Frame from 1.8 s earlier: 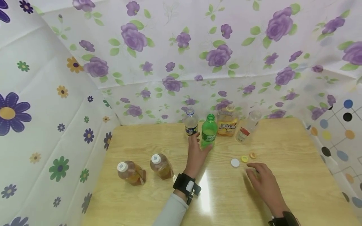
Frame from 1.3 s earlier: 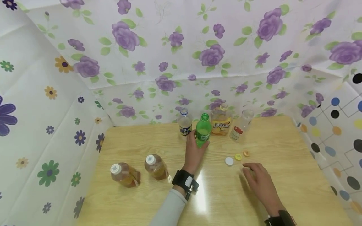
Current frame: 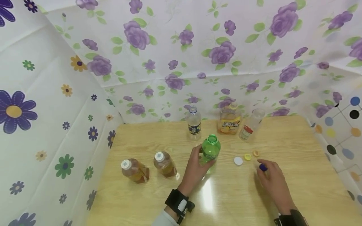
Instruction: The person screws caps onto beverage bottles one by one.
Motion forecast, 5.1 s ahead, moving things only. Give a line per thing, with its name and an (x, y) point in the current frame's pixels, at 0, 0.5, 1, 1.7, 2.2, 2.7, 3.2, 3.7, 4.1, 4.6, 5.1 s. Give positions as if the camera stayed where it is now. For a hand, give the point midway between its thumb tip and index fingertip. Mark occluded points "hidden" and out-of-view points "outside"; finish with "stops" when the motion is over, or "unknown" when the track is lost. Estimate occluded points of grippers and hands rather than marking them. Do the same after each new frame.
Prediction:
green soda bottle: (210, 149) (210, 157) (207, 160) stops
yellow bottle cap: (248, 157) (248, 157) (248, 157) hidden hidden (244, 162) (244, 161) (244, 160) (237, 149) (218, 148) (209, 151)
left hand: (207, 151) (206, 159) (204, 162) stops
right hand: (254, 164) (250, 161) (245, 158) (240, 160) (240, 162) (239, 163) (240, 163) (240, 158) (231, 146) (214, 147) (206, 151)

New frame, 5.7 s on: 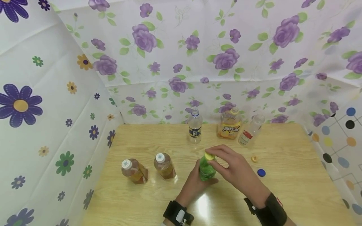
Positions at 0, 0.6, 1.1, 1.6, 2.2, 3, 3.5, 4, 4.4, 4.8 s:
yellow bottle cap: (209, 156) (211, 159) (211, 158) (211, 159) (209, 157) (205, 158) (206, 161) (208, 159) (209, 158) (217, 166)
left hand: (209, 166) (209, 169) (209, 170) (209, 169) (209, 169) (206, 168) (207, 170) (207, 170) (208, 171) (207, 174)

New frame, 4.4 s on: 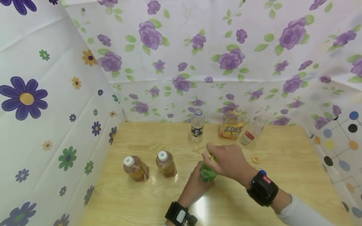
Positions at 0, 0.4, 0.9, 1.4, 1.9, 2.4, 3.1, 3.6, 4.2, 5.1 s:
yellow bottle cap: (212, 158) (220, 166) (215, 159) (213, 157) (211, 156) (212, 156) (210, 154) (211, 154) (212, 161) hidden
right hand: (207, 155) (212, 160) (211, 154) (208, 152) (203, 157) (199, 157) (202, 158) (205, 155) (206, 158) (211, 147)

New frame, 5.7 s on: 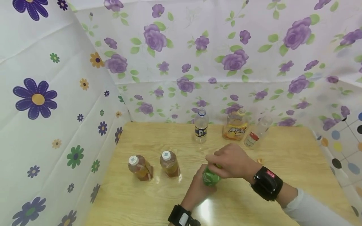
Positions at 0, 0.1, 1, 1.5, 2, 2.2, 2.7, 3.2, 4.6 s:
green soda bottle: (212, 175) (211, 172) (207, 169) (204, 169) (204, 169) (206, 169) (205, 169) (205, 171) (183, 159)
yellow bottle cap: hidden hidden (215, 157) (207, 157) (207, 158) (209, 157) (208, 158) (204, 156) (180, 146)
amber tea bottle with white cap: (170, 164) (170, 164) (170, 164) (170, 164) (170, 164) (170, 164) (170, 164) (170, 164) (163, 161)
left hand: (210, 174) (209, 172) (207, 171) (205, 170) (206, 169) (206, 171) (205, 170) (207, 171) (186, 159)
right hand: (211, 160) (213, 156) (205, 155) (204, 164) (200, 156) (206, 161) (203, 160) (203, 155) (216, 170)

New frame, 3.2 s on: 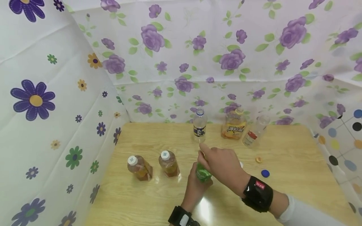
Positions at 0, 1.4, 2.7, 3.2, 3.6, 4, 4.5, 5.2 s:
green soda bottle: (204, 170) (182, 158) (165, 156) (164, 157) stops
yellow bottle cap: (203, 154) (179, 146) (159, 144) (158, 145) (157, 147) stops
amber tea bottle with white cap: (169, 163) (162, 161) (146, 157) stops
left hand: (206, 170) (185, 158) (169, 158) (167, 161) (166, 166) (167, 177) (183, 179) (192, 156)
right hand: (201, 154) (214, 169) (231, 176) (234, 176) (233, 177) (234, 177) (235, 175) (243, 170)

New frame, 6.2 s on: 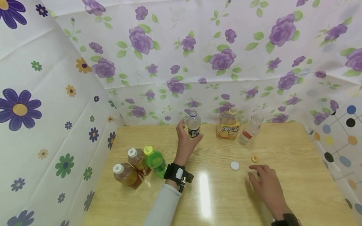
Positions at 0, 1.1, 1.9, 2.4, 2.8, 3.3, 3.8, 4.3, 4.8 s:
clear bottle with dark label: (193, 126) (192, 134) (195, 144) (198, 149) (203, 164) (204, 169) stops
blue bottle cap: (262, 172) (262, 172) (260, 174) (260, 176) (255, 173) (243, 168) (231, 167) (221, 165) (214, 162)
left hand: (190, 125) (188, 131) (193, 140) (196, 146) (203, 159) (207, 166) stops
right hand: (246, 169) (249, 171) (251, 171) (251, 173) (246, 171) (236, 166) (225, 166) (215, 163) (209, 161)

